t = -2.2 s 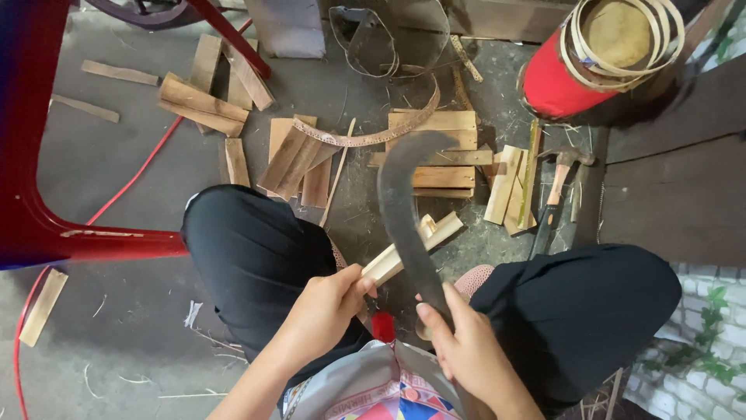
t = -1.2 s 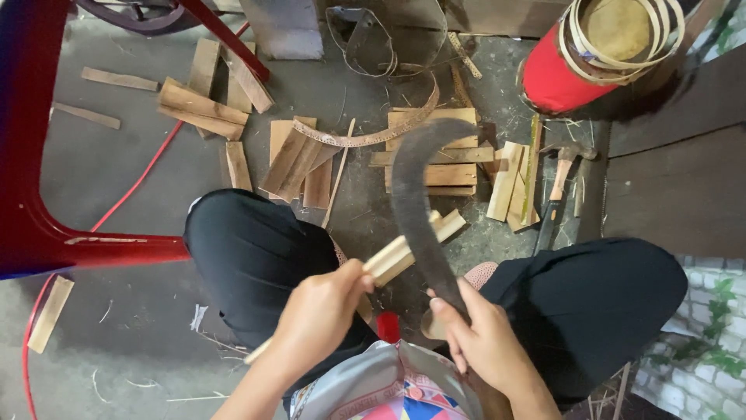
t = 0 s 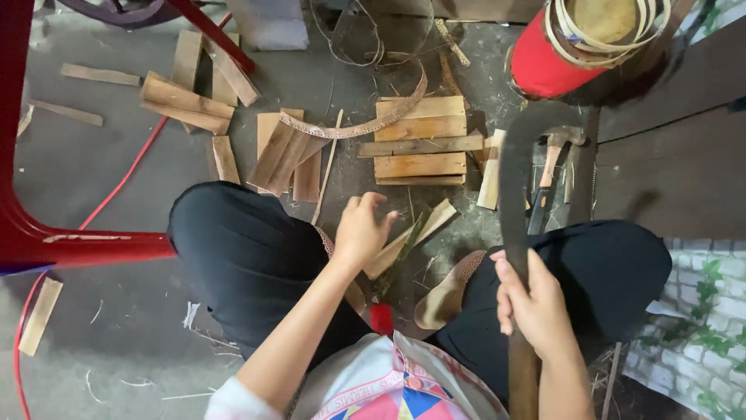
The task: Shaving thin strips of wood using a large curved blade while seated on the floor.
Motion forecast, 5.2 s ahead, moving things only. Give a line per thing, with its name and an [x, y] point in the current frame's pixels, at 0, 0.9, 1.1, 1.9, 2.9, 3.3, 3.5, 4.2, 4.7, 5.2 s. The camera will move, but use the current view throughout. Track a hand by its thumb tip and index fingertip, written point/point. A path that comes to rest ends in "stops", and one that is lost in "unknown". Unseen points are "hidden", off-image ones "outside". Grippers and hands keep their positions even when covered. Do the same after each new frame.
large curved billhook blade: [515, 243] [525, 260] [525, 253] [389, 258] [571, 227] [392, 254] [356, 266] [475, 246] [430, 243] [461, 237]
pale bamboo strip: [402, 254] [410, 227] [419, 214] [373, 258] [344, 263] [362, 258] [360, 259] [364, 247] [372, 251] [350, 258]
left hand: [391, 218]/[381, 201] [408, 231]/[407, 235] [420, 212]/[429, 219] [355, 277]/[350, 307] [322, 285]/[312, 312] [340, 277]/[329, 305] [342, 278]/[329, 304] [350, 262]/[353, 283] [353, 266]/[348, 292] [330, 265]/[319, 294]
right hand: [503, 266]/[492, 259] [512, 286]/[499, 278] [511, 278]/[496, 269] [406, 310]/[410, 294] [552, 254]/[534, 258] [412, 310]/[409, 296] [390, 326]/[401, 306] [481, 281]/[461, 280] [440, 290]/[433, 286] [475, 282]/[470, 277]

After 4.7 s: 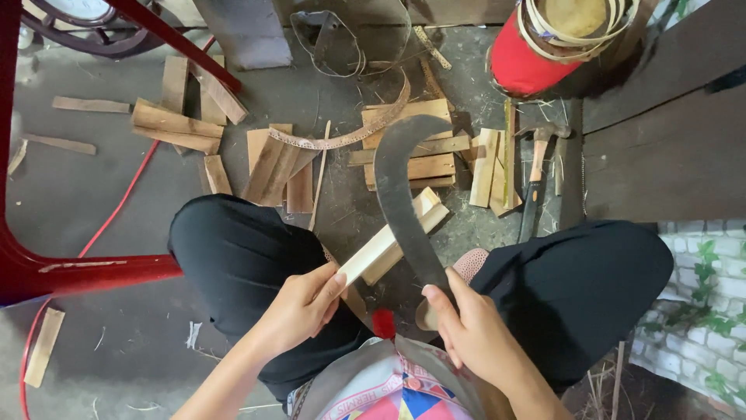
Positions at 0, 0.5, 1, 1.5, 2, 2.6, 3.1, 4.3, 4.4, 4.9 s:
large curved billhook blade: [417, 247] [448, 239] [412, 258] [548, 221] [412, 252] [465, 239] [407, 258] [408, 273] [433, 263] [473, 240]
pale bamboo strip: [361, 259] [341, 268] [344, 261] [325, 272] [345, 262] [337, 274] [339, 260] [358, 269] [362, 270] [351, 275]
left hand: [343, 276]/[341, 301] [320, 276]/[312, 305] [326, 267]/[310, 305] [302, 279]/[293, 310] [327, 269]/[332, 288] [324, 281]/[311, 310] [329, 267]/[317, 295] [344, 278]/[334, 294] [342, 284]/[333, 300] [339, 282]/[333, 300]
right hand: [430, 292]/[423, 290] [465, 282]/[461, 277] [431, 310]/[422, 302] [544, 236]/[531, 252] [435, 308]/[425, 302] [472, 277]/[484, 298] [425, 307]/[423, 304] [433, 323]/[423, 303] [463, 297]/[469, 302] [570, 230]/[560, 239]

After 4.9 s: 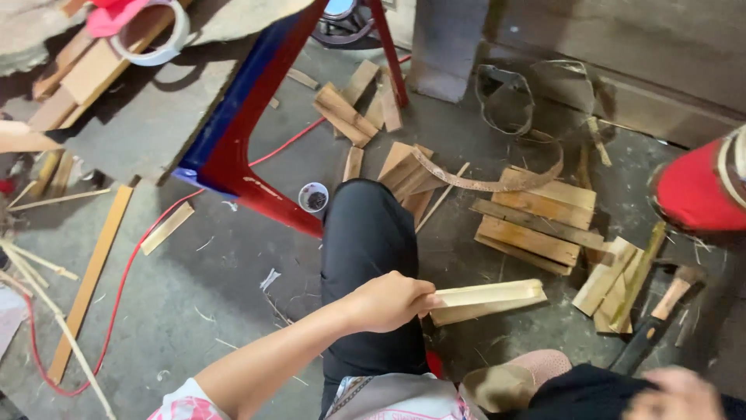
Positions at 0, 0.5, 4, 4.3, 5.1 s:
large curved billhook blade: [567, 328] [615, 328] outside outside outside
pale bamboo strip: [449, 299] [500, 307] outside outside outside
black-handled scissors: hidden hidden hidden outside [612, 379]
left hand: [436, 299]/[420, 311] [503, 316]/[503, 327] unknown
right hand: [670, 374]/[652, 378] [607, 354]/[582, 343] outside outside outside

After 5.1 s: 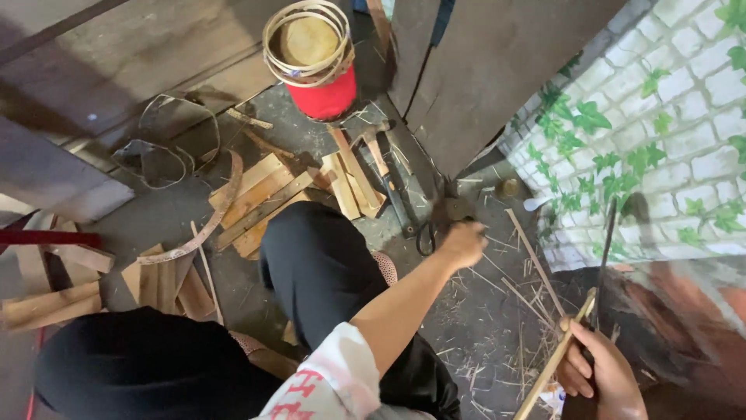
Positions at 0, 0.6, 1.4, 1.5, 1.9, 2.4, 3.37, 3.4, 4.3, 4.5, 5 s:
large curved billhook blade: [601, 297] [368, 170] [246, 291] [251, 287] [232, 318] [253, 300] [248, 309] [264, 290] [326, 235] [309, 253] [286, 278]
pale bamboo strip: [552, 364] [341, 271] [175, 354] [175, 355] [166, 376] [153, 390] [146, 407] [147, 407] [146, 389] [186, 357] [179, 365]
left hand: [480, 243]/[477, 229] [351, 252]/[355, 229] [181, 329]/[198, 352] [179, 331]/[194, 351] [176, 340]/[187, 365] [170, 349]/[176, 383] [173, 360]/[166, 389] [170, 362]/[163, 391] [173, 339]/[168, 366] [206, 319]/[199, 341] [210, 334]/[196, 353]
right hand: [580, 324]/[565, 341] [360, 203]/[372, 223] [269, 327]/[268, 329] [271, 323]/[271, 327] [263, 353]/[270, 353] [273, 343]/[278, 331] [273, 342]/[287, 349] [282, 326]/[293, 333] [329, 258]/[326, 270] [317, 271]/[309, 272] [290, 307]/[302, 313]

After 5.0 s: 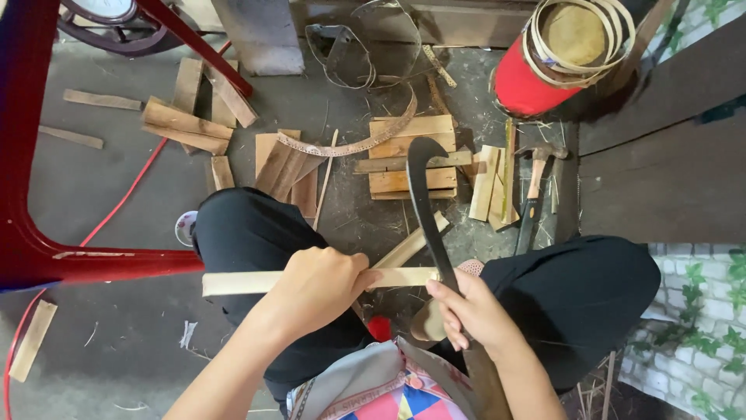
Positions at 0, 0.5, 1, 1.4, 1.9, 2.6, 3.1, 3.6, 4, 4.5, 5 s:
large curved billhook blade: [441, 257] [512, 252] [487, 249] [499, 244] [514, 245] [455, 243] [422, 264] [410, 267] [503, 229] [400, 265] [387, 265]
pale bamboo strip: [321, 280] [402, 249] [389, 219] [387, 230] [382, 266] [382, 286] [353, 288] [336, 297] [300, 331] [320, 292] [314, 294]
left hand: [373, 272]/[347, 280] [399, 308]/[391, 299] [404, 230]/[417, 220] [372, 231]/[395, 241] [368, 271]/[376, 288] [379, 283]/[384, 272] [394, 266]/[388, 278] [376, 272]/[364, 287] [344, 297]/[333, 318] [361, 261]/[350, 275] [357, 258]/[348, 281]
right hand: [434, 286]/[438, 296] [500, 271]/[489, 280] [483, 271]/[465, 275] [507, 263]/[476, 257] [518, 263]/[492, 231] [466, 268]/[448, 239] [439, 312]/[435, 280] [422, 314]/[417, 288] [496, 259]/[493, 273] [412, 307]/[409, 291] [401, 308]/[404, 291]

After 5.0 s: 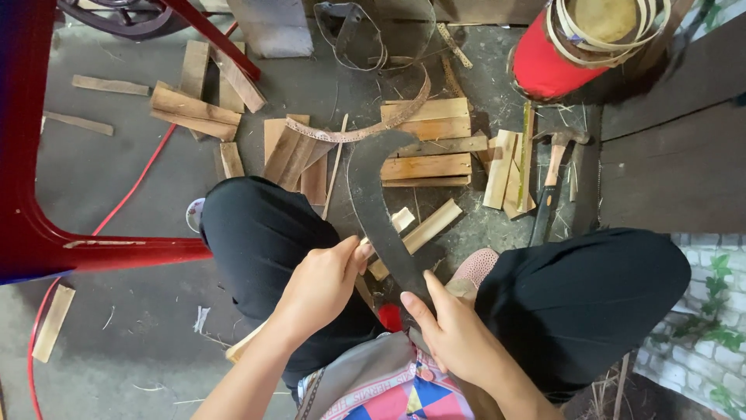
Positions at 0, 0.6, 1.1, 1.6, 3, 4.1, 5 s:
large curved billhook blade: [395, 257] [597, 215] [395, 256] [392, 257] [394, 263] [387, 264] [394, 262]
pale bamboo strip: [321, 286] [304, 296] [329, 260] [331, 266] [315, 293] [313, 286] [312, 279]
left hand: [365, 250]/[355, 273] [342, 261]/[338, 283] [362, 234]/[358, 255] [361, 237]/[356, 265] [356, 257]/[343, 292] [362, 255]/[347, 265] [358, 249]/[341, 257]
right hand: [410, 300]/[413, 283] [585, 233]/[571, 250] [412, 305]/[420, 281] [407, 303]/[416, 287] [420, 298]/[418, 290] [410, 307]/[404, 302] [412, 307]/[405, 299]

